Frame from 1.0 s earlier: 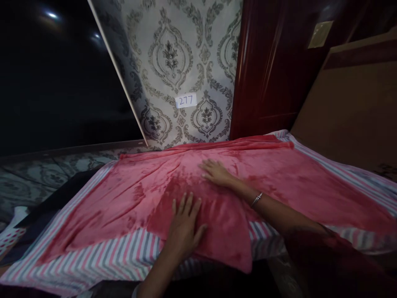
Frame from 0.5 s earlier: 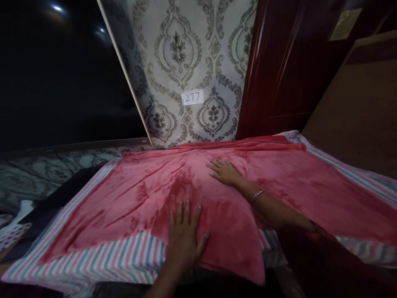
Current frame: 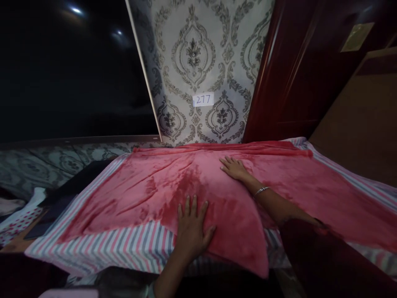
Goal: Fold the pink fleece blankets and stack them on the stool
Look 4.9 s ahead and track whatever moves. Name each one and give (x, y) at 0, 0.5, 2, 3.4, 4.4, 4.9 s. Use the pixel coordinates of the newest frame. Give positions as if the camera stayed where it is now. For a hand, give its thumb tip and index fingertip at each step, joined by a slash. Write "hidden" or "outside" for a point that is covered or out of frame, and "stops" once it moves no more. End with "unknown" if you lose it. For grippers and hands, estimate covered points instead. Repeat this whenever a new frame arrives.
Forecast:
left hand: (210, 224)/(207, 201) (192, 223)/(188, 204) (196, 223)/(196, 205) (227, 236)/(235, 216) (258, 260)/(258, 239) (254, 276)/(259, 242)
right hand: (220, 167)/(220, 159) (188, 197)/(180, 189) (214, 195)/(206, 183) (236, 161)/(235, 153) (241, 166)/(237, 161) (248, 167)/(248, 160)

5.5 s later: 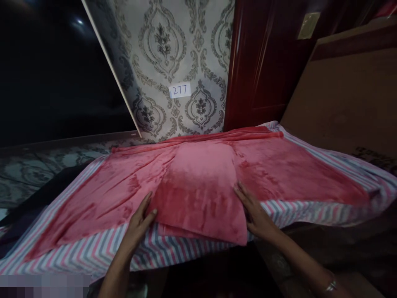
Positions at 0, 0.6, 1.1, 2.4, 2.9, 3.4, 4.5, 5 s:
folded pink fleece blanket: (201, 189) (200, 184) (191, 158) (204, 184) (196, 154) (193, 184) stops
left hand: (157, 207)/(152, 193) (159, 212)/(157, 194) (170, 198)/(166, 192) (170, 183)/(169, 175) (158, 148)/(155, 136) unknown
right hand: (237, 215)/(236, 190) (238, 216)/(227, 193) (214, 131)/(220, 139) (229, 157)/(226, 158) (227, 130)/(227, 130) (222, 169)/(222, 170) (194, 178)/(186, 169) (199, 156)/(197, 150)

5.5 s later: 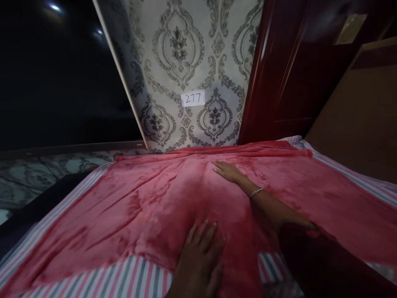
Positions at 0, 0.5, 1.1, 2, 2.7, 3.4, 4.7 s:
left hand: (216, 265)/(226, 239) (188, 226)/(185, 206) (189, 240)/(188, 215) (187, 238)/(187, 217) (215, 253)/(221, 227) (243, 277)/(252, 256) (214, 231)/(204, 208)
right hand: (213, 170)/(211, 163) (179, 195)/(172, 186) (190, 169)/(188, 164) (174, 188)/(169, 186) (224, 203)/(215, 189) (235, 170)/(230, 165) (221, 228)/(217, 207)

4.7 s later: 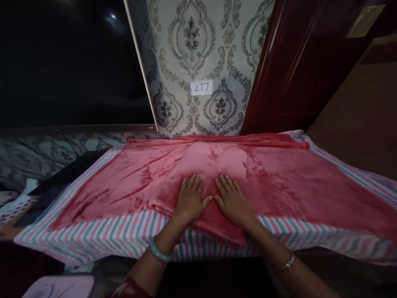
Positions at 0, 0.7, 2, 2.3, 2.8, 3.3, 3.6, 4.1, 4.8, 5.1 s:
left hand: (210, 196)/(204, 181) (183, 186)/(179, 177) (198, 167)/(196, 161) (222, 170)/(219, 160) (187, 160)/(186, 157) (216, 153)/(215, 148) (215, 154)/(213, 150) (191, 152)/(191, 150) (224, 196)/(225, 179) (228, 212)/(228, 189)
right hand: (217, 196)/(215, 181) (222, 191)/(224, 173) (224, 174)/(225, 160) (220, 173)/(221, 163) (218, 176)/(221, 165) (225, 158)/(226, 150) (222, 164)/(223, 156) (222, 163)/(223, 156) (226, 175)/(226, 162) (217, 190)/(220, 177)

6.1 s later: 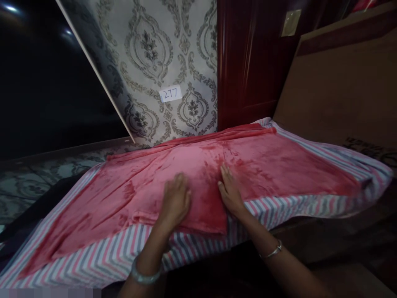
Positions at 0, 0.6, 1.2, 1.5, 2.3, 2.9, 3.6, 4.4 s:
left hand: (185, 191)/(186, 178) (215, 185)/(212, 173) (170, 173)/(166, 168) (207, 163)/(208, 155) (171, 160)/(169, 158) (201, 156)/(201, 151) (171, 161)/(168, 161) (216, 215)/(207, 193)
right hand: (219, 182)/(219, 166) (217, 187)/(215, 175) (215, 183)/(215, 169) (213, 166)/(212, 156) (213, 171)/(211, 161) (206, 158)/(206, 151) (208, 159)/(209, 153) (206, 190)/(204, 179)

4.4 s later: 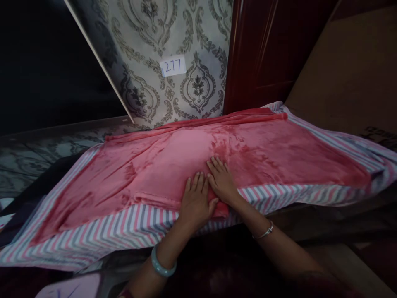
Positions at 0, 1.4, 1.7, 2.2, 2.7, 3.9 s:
folded pink fleece blanket: (186, 169) (183, 177) stops
left hand: (217, 198)/(208, 177) (146, 204)/(142, 188) (143, 205)/(141, 195) (137, 196)/(141, 190) (131, 202)/(136, 202) (136, 201)/(139, 196)
right hand: (208, 175)/(206, 163) (209, 176)/(207, 164) (209, 176)/(207, 164) (209, 177)/(207, 165) (209, 178)/(206, 167) (196, 200)/(194, 205)

